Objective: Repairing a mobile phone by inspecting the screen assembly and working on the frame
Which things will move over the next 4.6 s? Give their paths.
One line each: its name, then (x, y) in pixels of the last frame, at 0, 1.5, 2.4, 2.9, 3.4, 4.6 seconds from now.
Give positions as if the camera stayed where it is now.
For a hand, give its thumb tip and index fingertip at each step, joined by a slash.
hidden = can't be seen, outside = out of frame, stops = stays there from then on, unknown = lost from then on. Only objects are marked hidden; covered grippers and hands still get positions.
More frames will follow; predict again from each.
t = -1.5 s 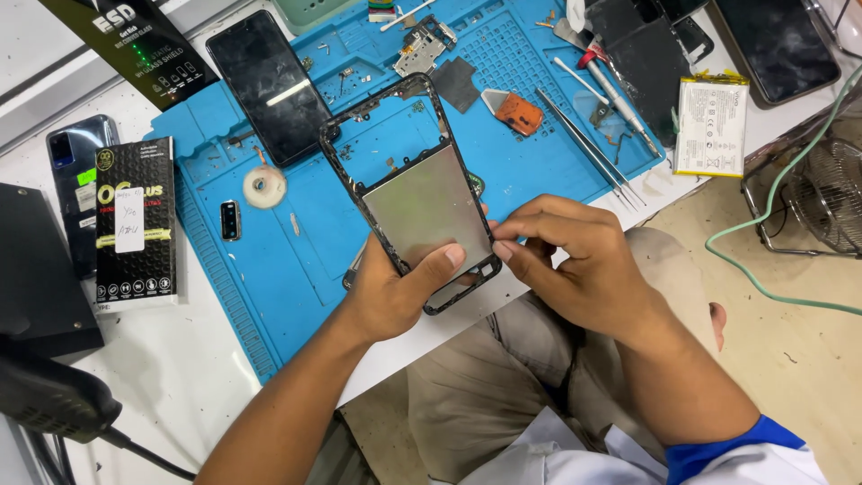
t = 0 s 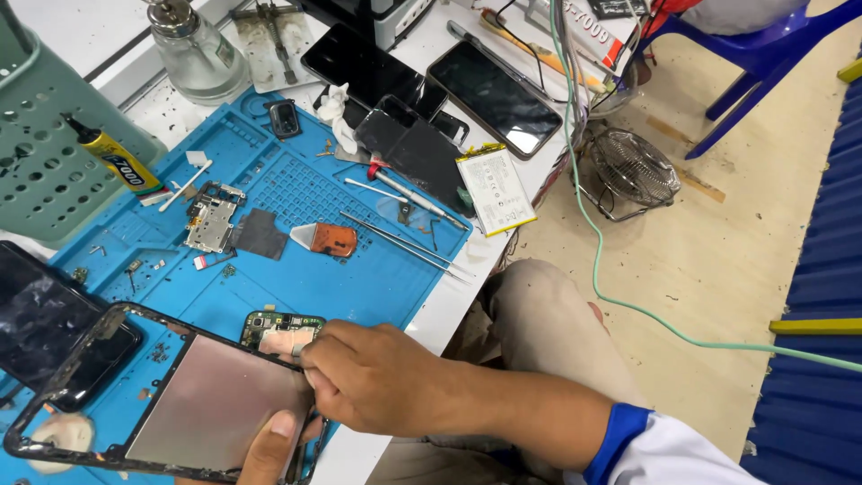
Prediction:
black phone frame with metal plate: (175, 400) (204, 384) (197, 398) (205, 402) (223, 404) (238, 404)
left hand: (293, 405)/(298, 404) (283, 417)/(302, 419) (267, 447)/(285, 372) (278, 447)/(306, 383) (291, 441)/(281, 474) (302, 440)/(291, 468)
right hand: (316, 370)/(316, 370) (331, 364)/(335, 375) (365, 382)/(412, 405) (334, 402)/(327, 394) (349, 379)/(341, 377) (353, 357)/(353, 360)

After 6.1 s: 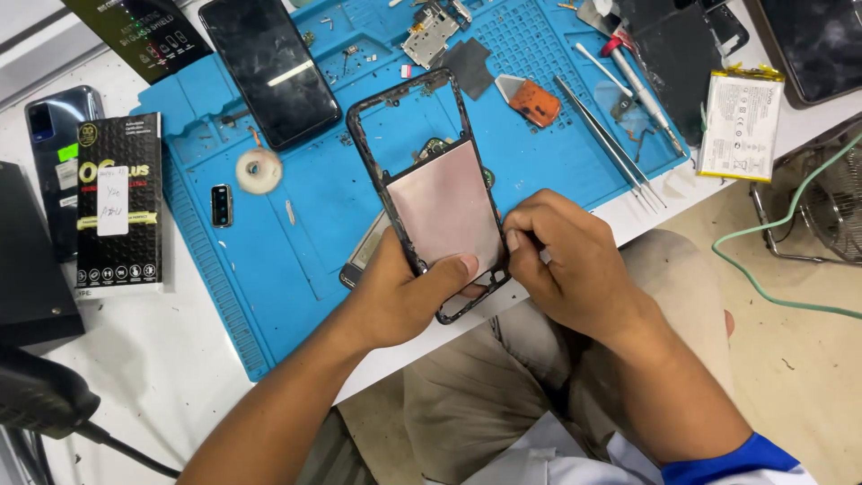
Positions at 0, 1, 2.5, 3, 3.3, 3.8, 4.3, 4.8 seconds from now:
black phone frame with metal plate: (428, 195) (428, 194) (425, 213) (409, 206) (392, 198) (427, 194) stops
left hand: (480, 253)/(494, 262) (476, 260)/(487, 271) (491, 300)/(495, 230) (473, 293)/(475, 246) (455, 281)/(436, 245) (463, 273)/(484, 251) (477, 277)/(503, 259) (473, 272)/(499, 233)
right hand: (514, 225)/(504, 240) (515, 233)/(513, 234) (519, 239)/(528, 251) (520, 244)/(526, 244) (520, 242)/(524, 236) (542, 234)/(535, 255) (544, 244)/(541, 261) (555, 225)/(554, 245)

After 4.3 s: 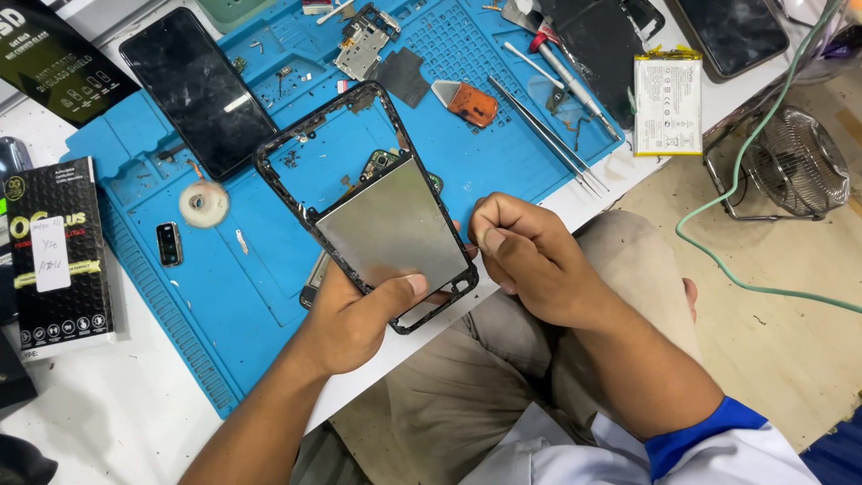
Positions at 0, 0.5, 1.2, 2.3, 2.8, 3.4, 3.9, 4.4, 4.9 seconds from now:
black phone frame with metal plate: (368, 206) (368, 207) (368, 207) (380, 215) stops
left hand: (428, 282)/(450, 261) (424, 278)/(446, 236) (428, 275)/(445, 229) (423, 290)/(441, 293) (427, 280)/(444, 267) (427, 274)/(451, 234) (427, 276)/(447, 250) (428, 278)/(443, 259) (429, 276)/(437, 265)
right hand: (492, 241)/(491, 258) (501, 220)/(504, 240) (477, 277)/(483, 251) (491, 244)/(494, 263) (535, 223)/(550, 252) (495, 312)/(517, 316) (492, 314)/(506, 315) (494, 289)/(488, 312) (505, 272)/(488, 305)

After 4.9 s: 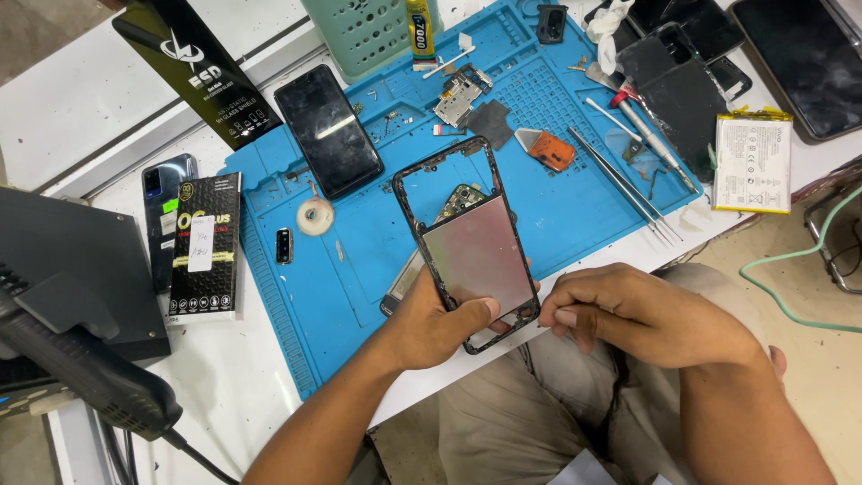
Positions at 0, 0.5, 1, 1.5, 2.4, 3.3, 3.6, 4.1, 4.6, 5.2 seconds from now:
black phone frame with metal plate: (466, 244) (458, 242) (440, 233) (443, 240) (462, 247) (454, 245) (456, 238) (453, 236) (455, 243) (466, 256)
left hand: (501, 300)/(508, 292) (497, 298)/(517, 269) (490, 296)/(483, 227) (493, 295)/(485, 230) (493, 301)/(522, 265) (492, 288)/(495, 239) (501, 296)/(488, 230) (505, 300)/(501, 227) (492, 308)/(513, 260) (494, 306)/(507, 302)
right hand: (570, 306)/(550, 336) (699, 466)/outside outside (845, 356)/(748, 277) (640, 289)/(572, 248) (784, 322)/(716, 278) (829, 341)/(766, 358) outside (628, 346)/(614, 335) (533, 279)/(525, 279)

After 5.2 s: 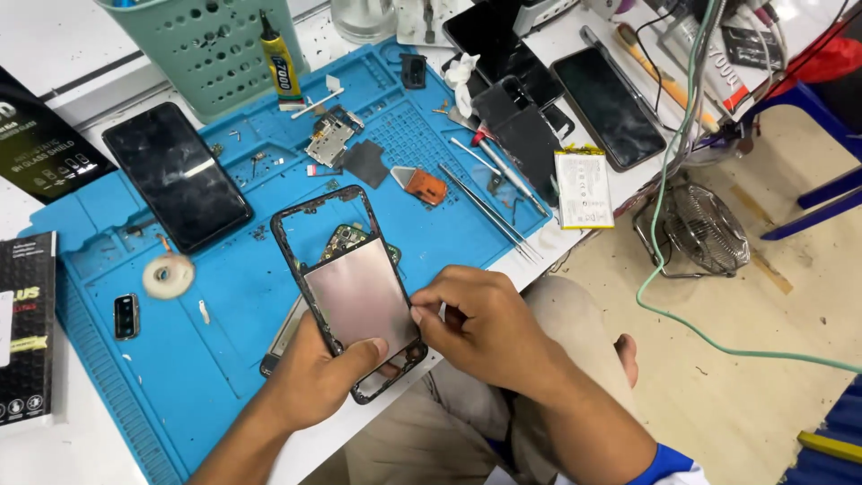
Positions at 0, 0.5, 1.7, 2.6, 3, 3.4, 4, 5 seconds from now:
black phone frame with metal plate: (350, 292) (345, 298) (341, 294) (361, 313) (366, 318) (376, 303) (359, 295) (385, 304)
left hand: (384, 341)/(397, 333) (381, 347)/(380, 317) (383, 348)/(387, 339) (389, 360)/(392, 326) (394, 364)/(403, 342) (391, 364)/(383, 376) (381, 349)/(386, 361) (407, 367)/(375, 391)
right hand: (417, 308)/(409, 309) (426, 317)/(431, 323) (425, 312)/(425, 316) (430, 332)/(437, 340) (432, 337)/(444, 348) (425, 332)/(425, 334) (425, 334)/(423, 344) (427, 330)/(428, 334)

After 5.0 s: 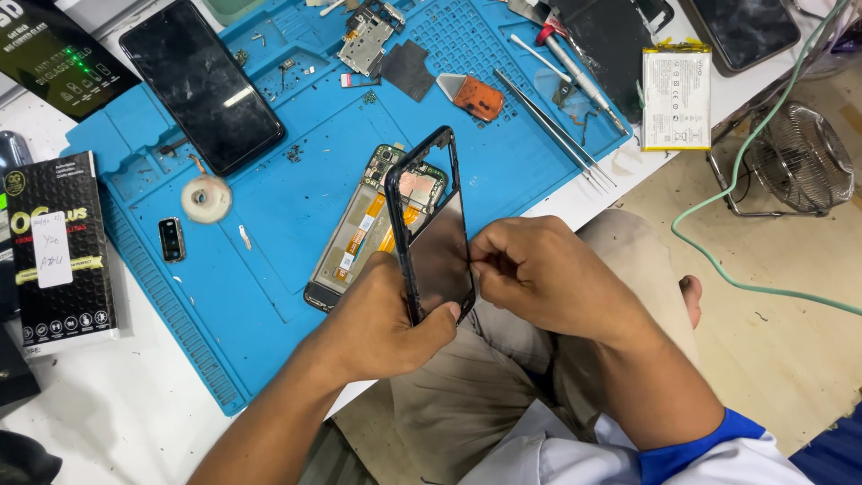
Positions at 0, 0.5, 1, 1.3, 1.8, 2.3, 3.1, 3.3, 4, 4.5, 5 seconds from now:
black phone frame with metal plate: (431, 236) (430, 237) (404, 230) (388, 222) (393, 223) (400, 226) (390, 220) (394, 222) (390, 221) (393, 221) (399, 221)
thin adhesive strand: hidden hidden hidden hidden hidden hidden hidden hidden (487, 258) (502, 250) (534, 229)
left hand: (454, 305)/(420, 328) (474, 303)/(426, 324) (439, 291)/(435, 301) (430, 286)/(425, 302) (435, 291)/(440, 292) (453, 283)/(465, 263) (433, 286)/(441, 290) (438, 290)/(451, 302) (439, 295)/(451, 300) (438, 294)/(452, 305) (435, 296)/(447, 299)
right hand: (477, 266)/(477, 270) (480, 254)/(483, 263) (485, 254)/(478, 262) (481, 257)/(471, 266) (471, 245)/(466, 248) (470, 237)/(475, 249) (486, 243)/(484, 258) (486, 254)/(491, 265) (502, 249)/(495, 254) (523, 240)/(517, 241) (559, 221)/(551, 223)

